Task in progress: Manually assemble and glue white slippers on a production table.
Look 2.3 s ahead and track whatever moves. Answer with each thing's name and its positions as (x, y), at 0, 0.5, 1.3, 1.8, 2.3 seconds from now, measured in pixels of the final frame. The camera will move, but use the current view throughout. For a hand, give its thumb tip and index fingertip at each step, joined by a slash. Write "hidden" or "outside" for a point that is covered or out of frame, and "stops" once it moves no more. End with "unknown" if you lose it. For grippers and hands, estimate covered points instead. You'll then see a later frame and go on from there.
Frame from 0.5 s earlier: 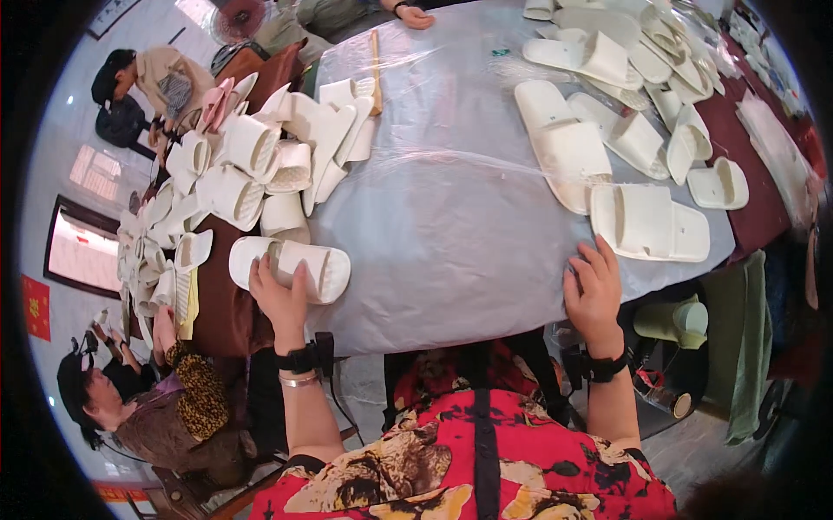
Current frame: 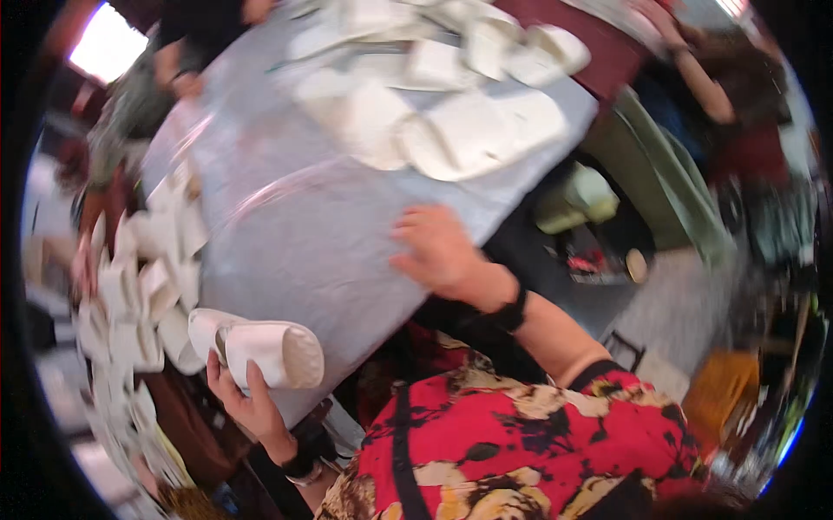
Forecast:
white slide slipper: (269, 354) (326, 309) (355, 302) (352, 251) (343, 262)
white slide slipper: (228, 339) (289, 277) (250, 296) (292, 301) (297, 299)
left hand: (248, 365)/(240, 361) (281, 301)/(266, 287) (227, 301)/(206, 293) (272, 308)/(257, 289) (277, 303)/(260, 290)
right hand: (399, 262)/(399, 238) (352, 321)/(350, 286) (382, 264)/(379, 260) (334, 182)/(311, 167) (359, 241)/(346, 202)

